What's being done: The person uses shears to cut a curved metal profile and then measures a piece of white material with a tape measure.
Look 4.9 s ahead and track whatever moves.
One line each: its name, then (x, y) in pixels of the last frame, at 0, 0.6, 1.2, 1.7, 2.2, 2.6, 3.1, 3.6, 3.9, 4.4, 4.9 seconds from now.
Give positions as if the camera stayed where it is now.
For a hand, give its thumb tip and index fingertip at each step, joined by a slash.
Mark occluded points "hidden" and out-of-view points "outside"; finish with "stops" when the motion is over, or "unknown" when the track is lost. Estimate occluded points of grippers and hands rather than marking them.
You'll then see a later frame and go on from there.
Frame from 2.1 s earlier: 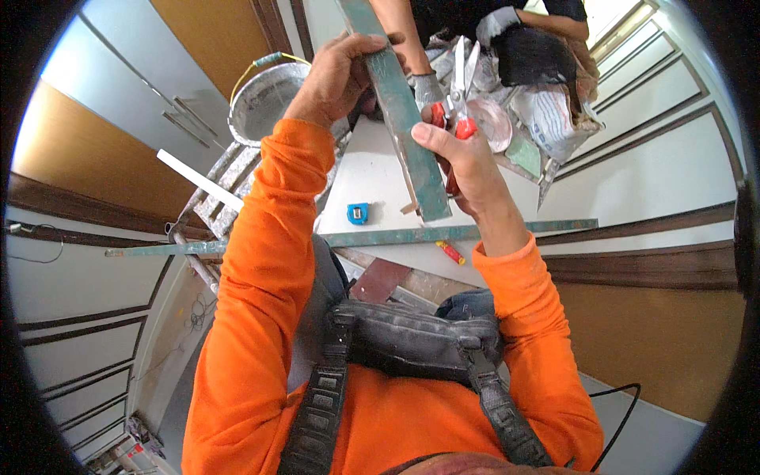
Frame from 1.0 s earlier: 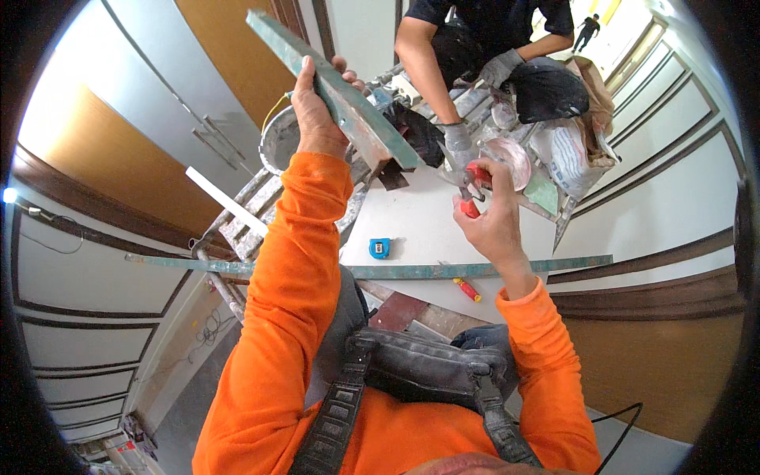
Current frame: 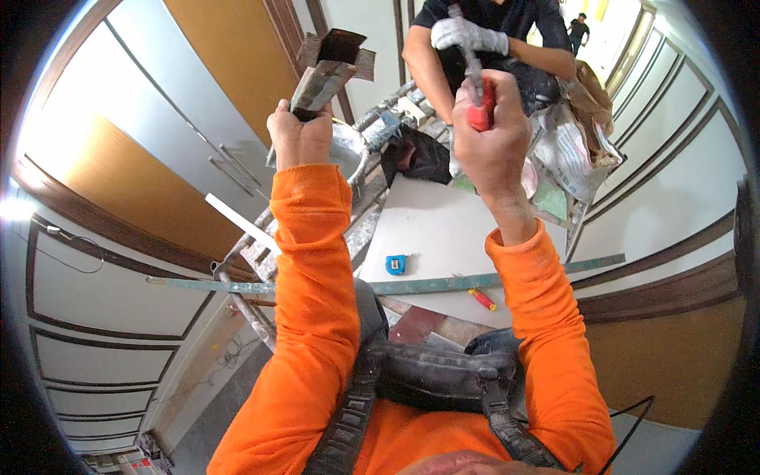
short green metal profile: (313, 93) (289, 96) (294, 107) (302, 105) (302, 115) (306, 114) (312, 118) (314, 116) (315, 118) (337, 122) (350, 120)
red-handled metal shears: (475, 83) (377, 71) (406, 76) (417, 78) (405, 94) (412, 96) (420, 93) (432, 99) (440, 99) (463, 124) (485, 141)
left hand: (286, 96)/(294, 84) (262, 102)/(272, 84) (249, 106)/(267, 97) (265, 98)/(284, 94) (262, 109)/(275, 105) (270, 106)/(281, 103) (275, 111)/(285, 103) (274, 101)/(285, 103) (279, 99)/(289, 103) (300, 97)/(308, 104) (309, 90)/(325, 97)
right hand: (462, 100)/(482, 84) (396, 77)/(407, 65) (406, 99)/(415, 59) (411, 102)/(419, 73) (410, 114)/(417, 77) (412, 116)/(421, 89) (417, 108)/(428, 77) (422, 110)/(433, 82) (432, 109)/(450, 95) (449, 127)/(466, 120) (464, 146)/(472, 132)

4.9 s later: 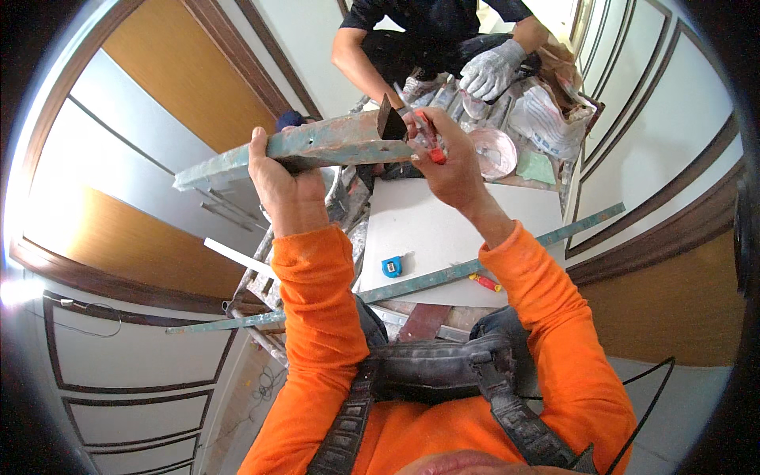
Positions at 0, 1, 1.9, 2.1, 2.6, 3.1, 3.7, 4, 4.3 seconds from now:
short green metal profile: (297, 146) (290, 158) (287, 162) (290, 164) (287, 157) (281, 162) (295, 153) stops
red-handled metal shears: (425, 131) (368, 156) (373, 189) (363, 184) (366, 181) (369, 187) (388, 187) (389, 180) (392, 164)
left hand: (253, 130)/(270, 132) (261, 132)/(274, 135) (260, 140)/(276, 144) (264, 141)/(278, 147) (252, 149)/(276, 140) (246, 149)/(267, 141) (258, 142)/(282, 134) (270, 138)/(285, 136) (270, 138)/(290, 133)
right hand: (405, 141)/(411, 125) (366, 190)/(353, 160) (361, 220)/(358, 208) (351, 219)/(345, 204) (350, 215)/(343, 194) (354, 214)/(358, 211) (369, 208)/(371, 213) (370, 203)/(370, 199) (375, 185)/(382, 198)

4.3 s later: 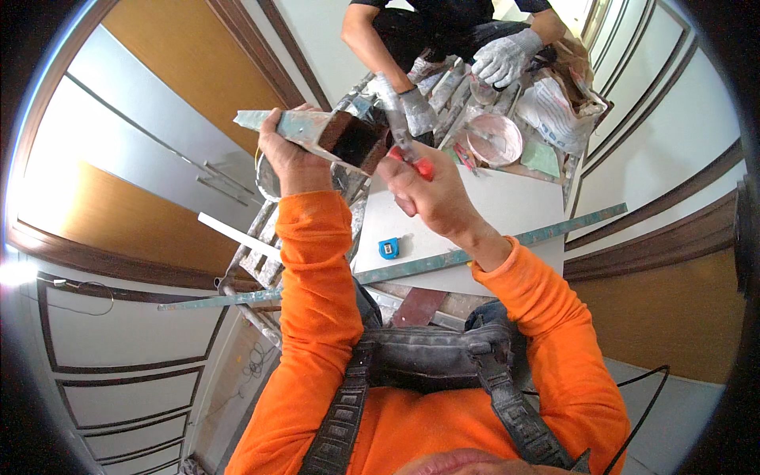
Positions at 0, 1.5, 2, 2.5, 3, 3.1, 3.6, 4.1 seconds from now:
short green metal profile: (303, 128) (284, 128) (287, 132) (287, 131) (283, 127) (279, 124) (252, 132) (235, 143)
red-handled metal shears: (404, 142) (440, 144) (430, 142) (421, 132) (433, 141) (422, 139) (422, 136) (167, 351)
left hand: (272, 109)/(293, 105) (248, 106)/(257, 111) (251, 109)/(263, 113) (252, 108)/(264, 111) (239, 111)/(250, 111) (237, 114)/(251, 110) (218, 122)/(225, 108) (199, 121)/(215, 112)
right hand: (384, 164)/(389, 178) (427, 152)/(432, 123) (415, 144)/(425, 121) (411, 144)/(423, 123) (413, 149)/(420, 133) (404, 161)/(406, 144) (405, 174)/(403, 164) (331, 362)/(301, 342)

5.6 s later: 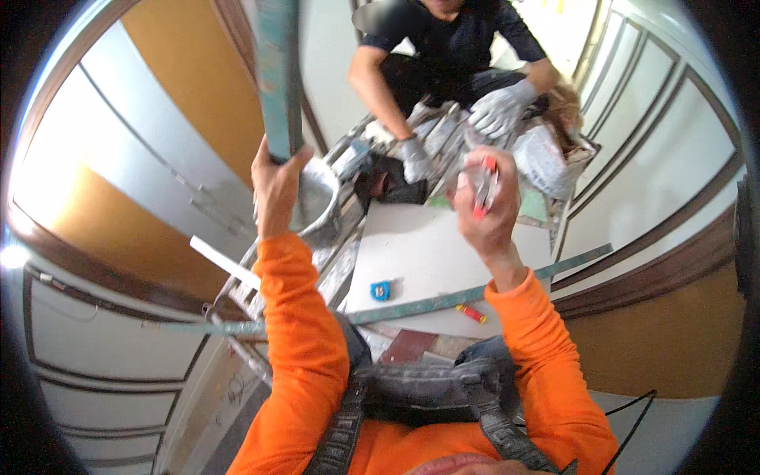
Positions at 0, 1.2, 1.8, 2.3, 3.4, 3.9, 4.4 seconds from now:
short green metal profile: (280, 83) (320, 177) (293, 188) (286, 156) (296, 186) (302, 193) (317, 196)
red-handled metal shears: (484, 186) (410, 142) (427, 259) (429, 261) (406, 260) (398, 279) (393, 265)
left hand: (305, 151)/(293, 130) (278, 126)/(307, 126) (249, 143)/(274, 145) (264, 141)/(284, 145) (256, 141)/(273, 143) (270, 131)/(289, 141) (291, 125)/(312, 135)
right hand: (461, 181)/(472, 161) (378, 172)/(389, 150) (435, 253)/(433, 234) (433, 259)/(432, 237) (417, 252)/(414, 237) (415, 283)/(407, 267) (417, 276)/(413, 266)

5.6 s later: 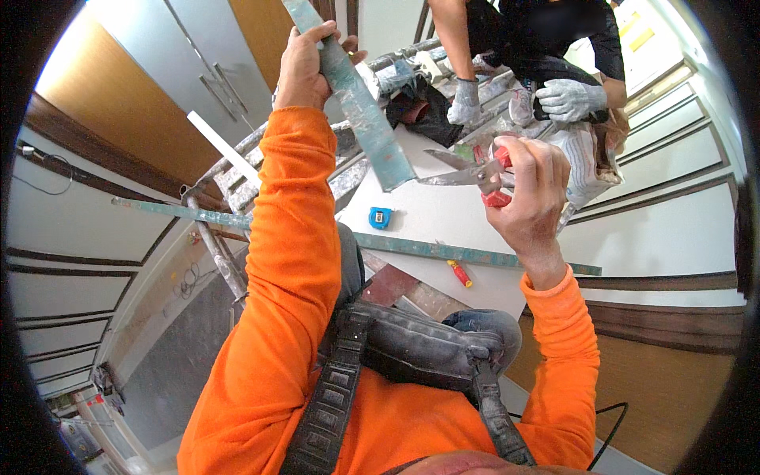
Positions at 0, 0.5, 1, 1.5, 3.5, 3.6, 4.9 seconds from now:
short green metal profile: (344, 81) (345, 83) (353, 80) (376, 81) (343, 80) (342, 78) (350, 86)
red-handled metal shears: (484, 175) (475, 171) (469, 170) (451, 184) (433, 184) (433, 185) (448, 181)
left hand: (330, 26)/(321, 24) (327, 35)/(302, 40) (337, 29)/(317, 27) (390, 36)/(356, 11) (341, 24)/(346, 38) (338, 27)/(343, 40) (359, 32)/(360, 44)
right hand: (496, 172)/(504, 140) (502, 169)/(503, 141) (484, 180)/(487, 158) (481, 195)/(479, 175) (425, 205)/(418, 177) (420, 210)/(412, 181) (439, 193)/(440, 159)

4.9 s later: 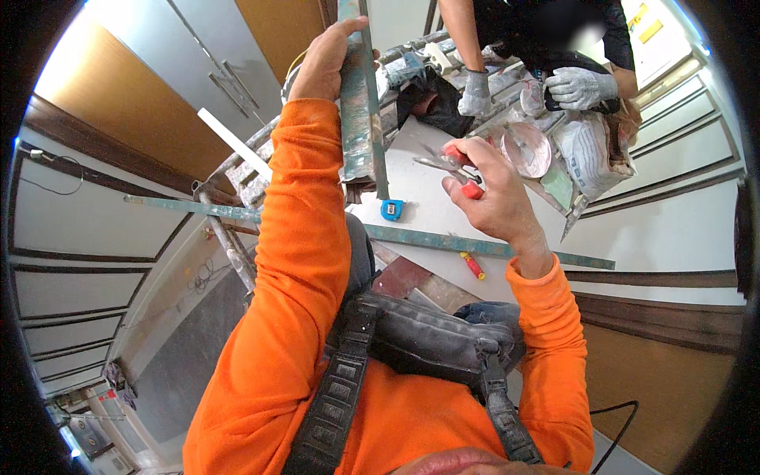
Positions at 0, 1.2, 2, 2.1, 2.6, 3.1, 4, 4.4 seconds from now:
short green metal profile: (357, 77) (368, 84) (362, 75) (360, 69) (347, 56) (325, 38) (309, 52) (305, 49)
red-handled metal shears: (457, 170) (425, 139) (448, 142) (468, 153) (479, 157) (499, 146) (426, 74) (424, 68)
left hand: (365, 24)/(366, 36) (367, 41)/(369, 51) (357, 26)/(364, 35) (349, 22)/(357, 31) (320, 28)/(328, 35) (332, 20)/(314, 28) (253, 54)/(270, 55) (245, 57)/(265, 47)
right hand: (448, 182)/(448, 147) (413, 159)/(415, 127) (428, 152)/(434, 128) (449, 166)/(451, 142) (465, 173)/(477, 148) (481, 164)/(484, 151) (417, 99)/(441, 83) (412, 90)/(444, 72)

